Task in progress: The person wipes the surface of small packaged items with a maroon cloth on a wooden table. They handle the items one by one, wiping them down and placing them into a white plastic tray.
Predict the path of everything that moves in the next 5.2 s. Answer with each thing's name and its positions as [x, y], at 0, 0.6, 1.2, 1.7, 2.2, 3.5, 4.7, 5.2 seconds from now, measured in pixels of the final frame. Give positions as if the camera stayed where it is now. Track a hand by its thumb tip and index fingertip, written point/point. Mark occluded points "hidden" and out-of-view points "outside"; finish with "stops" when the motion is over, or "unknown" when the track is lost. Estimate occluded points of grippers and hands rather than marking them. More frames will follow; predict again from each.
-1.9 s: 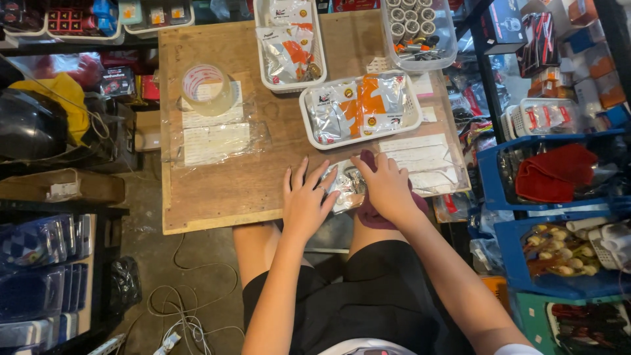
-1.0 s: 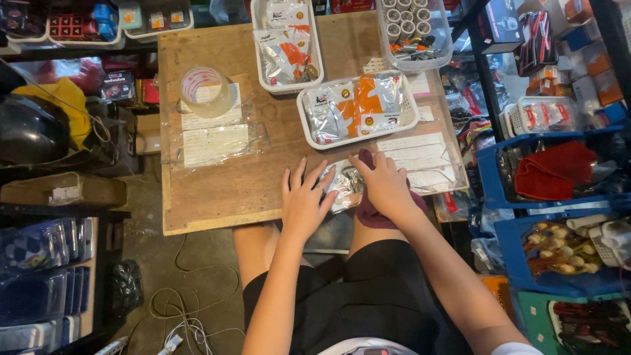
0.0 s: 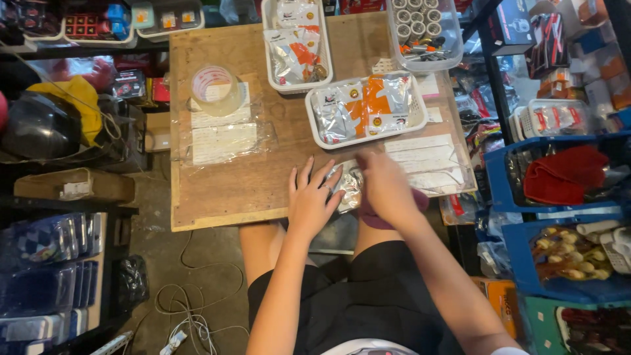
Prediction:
maroon cloth: [373, 209] [368, 208] [370, 208] [370, 207] [366, 207] [365, 207] [402, 205] [367, 210]
right hand: [365, 169]/[363, 152] [358, 173]/[355, 165] [362, 167]/[361, 164] [366, 166]/[362, 161] [357, 168]/[355, 164] [359, 171]/[354, 162] [347, 176]/[342, 166] [364, 170]/[359, 158]

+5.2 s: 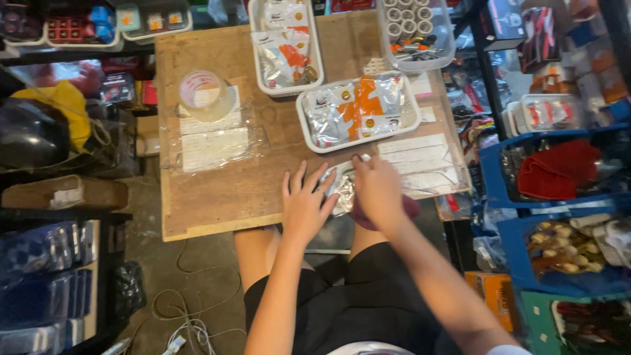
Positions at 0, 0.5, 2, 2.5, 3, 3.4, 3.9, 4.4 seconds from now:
right hand: [359, 173]/[354, 161] [354, 173]/[347, 164] [371, 168]/[368, 158] [372, 167]/[368, 156] [373, 167]/[368, 155] [364, 177]/[359, 169] [360, 171]/[354, 164] [367, 180]/[360, 172]

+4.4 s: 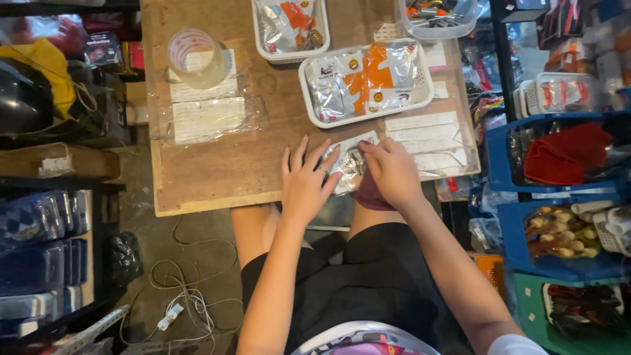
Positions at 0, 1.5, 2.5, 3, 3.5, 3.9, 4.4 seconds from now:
maroon cloth: [372, 191] [373, 192] [374, 189] [355, 196] [359, 193] [366, 193] [359, 197]
silver and orange foil packet: [351, 163] [352, 164] [352, 164] [352, 149] [348, 162] [354, 164] [348, 166]
right hand: [366, 158]/[360, 149] [374, 154]/[364, 133] [369, 149]/[368, 139] [342, 168]/[340, 157] [354, 165]/[356, 147] [369, 166]/[367, 151] [357, 168]/[353, 156]

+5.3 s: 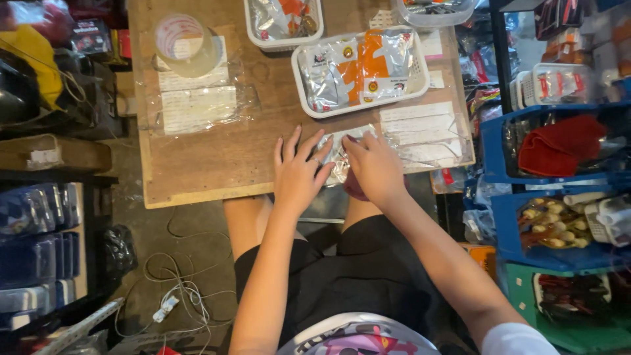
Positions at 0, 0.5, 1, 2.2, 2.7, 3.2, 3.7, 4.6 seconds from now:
maroon cloth: [355, 185] [351, 187] [355, 185] [357, 179] [348, 191] [390, 186] [354, 170] [338, 166]
silver and orange foil packet: [341, 155] [337, 155] [339, 155] [339, 155] [332, 153] [349, 142] stops
left hand: [335, 164]/[333, 141] [335, 164]/[334, 142] [353, 239]/[350, 237] [349, 209]/[342, 212] [332, 170]/[328, 143] [334, 174]/[329, 141] [339, 181]/[331, 141] [338, 187]/[307, 128]
right hand: [349, 152]/[343, 142] [343, 153]/[337, 142] [351, 146]/[347, 138] [349, 142]/[350, 134] [341, 150]/[341, 141] [337, 164]/[330, 158] [343, 176]/[337, 160] [337, 182]/[329, 163]

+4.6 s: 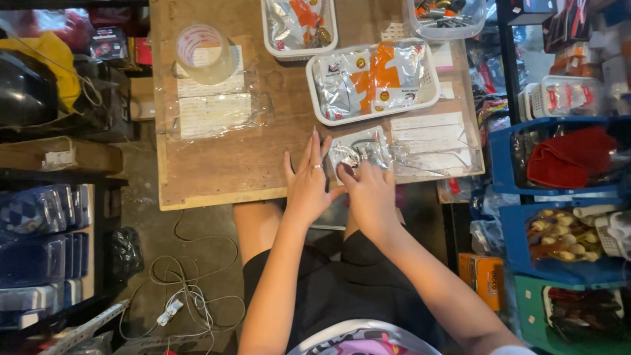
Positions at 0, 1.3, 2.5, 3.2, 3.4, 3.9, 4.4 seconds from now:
maroon cloth: [347, 174] [395, 183] [356, 195] [358, 193] [373, 191] [379, 188] [383, 176]
silver and orange foil packet: [359, 153] [359, 136] [362, 150] [360, 147] [360, 147] [360, 150] [355, 170]
left hand: [346, 194]/[318, 135] [346, 194]/[332, 142] [349, 185]/[337, 145] [351, 182]/[336, 143] [353, 182]/[337, 143] [355, 183]/[340, 144] [337, 200]/[345, 192]
right hand: [345, 189]/[337, 170] [347, 155]/[342, 135] [358, 186]/[351, 167] [367, 185]/[368, 157] [388, 174]/[389, 150] [385, 147]/[380, 127] [390, 135]/[389, 120]

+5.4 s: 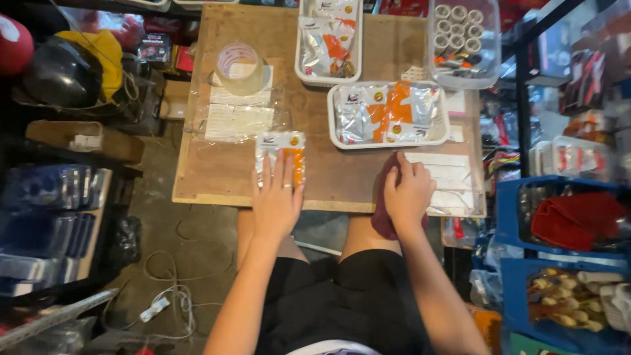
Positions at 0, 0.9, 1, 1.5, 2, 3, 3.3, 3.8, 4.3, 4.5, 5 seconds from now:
maroon cloth: [383, 202] [388, 208] [387, 214] [387, 212] [387, 214] [385, 214] [385, 214] [367, 220] [353, 226] [396, 222] [358, 226]
silver and orange foil packet: [280, 158] [299, 111] stops
silver and orange foil packet: [361, 113] [361, 113] [361, 113] [364, 115] [373, 113] [334, 141] [330, 185] [339, 181] stops
left hand: [303, 186]/[290, 158] [370, 131]/[363, 84] [371, 132]/[363, 87] [361, 103]/[359, 99] [370, 112]/[370, 107] [333, 125]/[303, 98] [338, 173]/[322, 141] [336, 162]/[327, 150] [334, 163]/[326, 159] stops
right hand: [393, 170]/[397, 156] [389, 169]/[400, 157] [391, 169]/[402, 156] [391, 169]/[402, 156] [392, 168]/[401, 156] [390, 169]/[399, 155] [390, 168]/[398, 155] [359, 177]/[353, 162] [352, 205]/[348, 190] [353, 185]/[348, 170] [357, 204]/[351, 187]

